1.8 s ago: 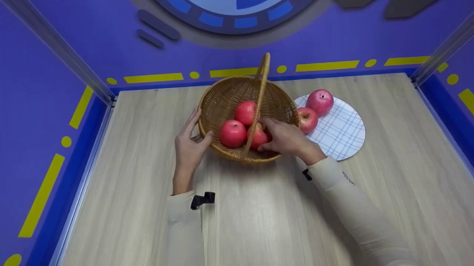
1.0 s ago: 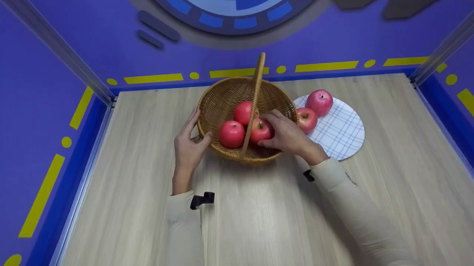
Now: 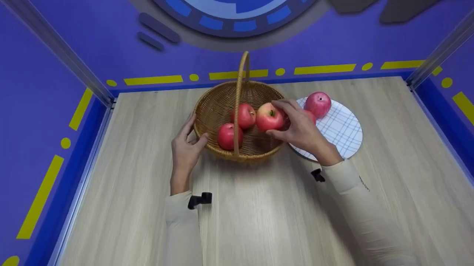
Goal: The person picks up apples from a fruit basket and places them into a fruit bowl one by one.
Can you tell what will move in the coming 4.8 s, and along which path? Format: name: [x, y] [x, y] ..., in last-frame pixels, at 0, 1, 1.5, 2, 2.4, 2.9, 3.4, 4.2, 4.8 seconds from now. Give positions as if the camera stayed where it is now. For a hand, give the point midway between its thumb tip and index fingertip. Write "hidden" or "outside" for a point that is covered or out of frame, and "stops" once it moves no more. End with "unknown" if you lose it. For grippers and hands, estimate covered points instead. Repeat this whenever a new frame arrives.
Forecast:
red-yellow apple: [270, 117] [296, 106] [312, 106] [325, 109] [330, 113] [334, 117] [333, 122] [330, 123] [328, 123]
right hand: [272, 120] [299, 109] [315, 109] [327, 112] [333, 115] [336, 120] [335, 124] [332, 125] [331, 125]

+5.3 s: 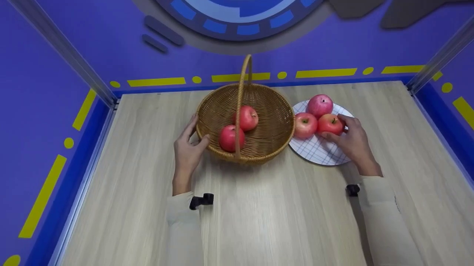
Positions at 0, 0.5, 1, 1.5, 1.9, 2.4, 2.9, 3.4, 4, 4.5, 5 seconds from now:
red apple: [247, 118] [247, 118] [247, 118] [247, 118] [247, 118] [247, 118] [247, 118] [247, 118] [247, 118] [247, 118] [265, 136]
right hand: [332, 128] [337, 121] [326, 113] [302, 112] [278, 114] [261, 116] [264, 118] [266, 125] [267, 129] [265, 130] [264, 136]

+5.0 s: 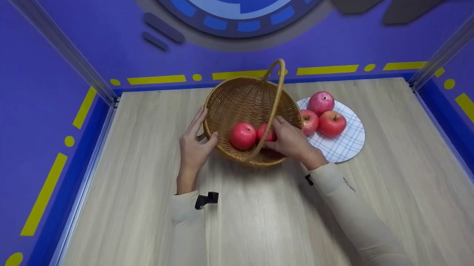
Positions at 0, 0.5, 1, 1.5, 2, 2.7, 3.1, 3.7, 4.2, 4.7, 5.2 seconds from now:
red apple: [267, 134] [265, 133] [264, 126] [265, 124] [266, 123] [269, 120] [274, 117] [285, 112] [302, 105] [331, 101] [348, 100]
left hand: [215, 124] [213, 124] [210, 125] [208, 126] stops
right hand: [265, 134] [265, 133] [264, 127] [265, 126] [266, 124] [271, 121] [276, 118] [286, 114] [304, 107] [332, 102] [350, 101]

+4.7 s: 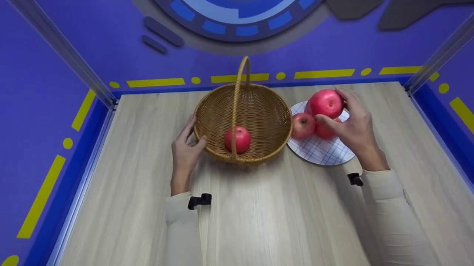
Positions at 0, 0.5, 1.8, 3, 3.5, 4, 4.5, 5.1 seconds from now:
red apple: [327, 105] [344, 103] [359, 114] [357, 123] [352, 125] stops
right hand: [328, 106] [346, 104] [362, 113] [358, 122] [353, 124] [354, 124] [357, 122] [352, 113]

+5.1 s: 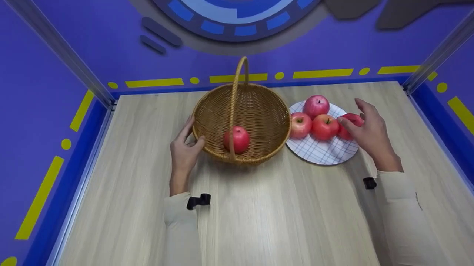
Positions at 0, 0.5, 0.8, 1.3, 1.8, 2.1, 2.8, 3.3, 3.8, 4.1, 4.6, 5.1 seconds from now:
red apple: [236, 140] [236, 140] [236, 140] [236, 140] [236, 140] [236, 140] [236, 140] [236, 140] [240, 141] [241, 141] [245, 143] [248, 144]
right hand: [350, 113] [324, 117] [311, 117] [282, 123] [262, 125] [258, 125] [251, 129] [249, 137] [248, 142] stops

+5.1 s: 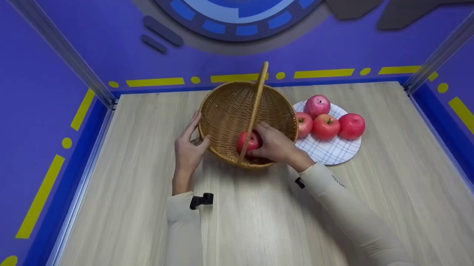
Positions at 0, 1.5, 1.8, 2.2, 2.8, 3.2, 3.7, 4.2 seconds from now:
red apple: [250, 143] [266, 124] [275, 121] [293, 119] [312, 123] [317, 132] [320, 144] [323, 147]
right hand: [252, 143] [268, 126] [279, 122] [297, 121] [317, 126] [322, 134] [323, 144] [325, 149]

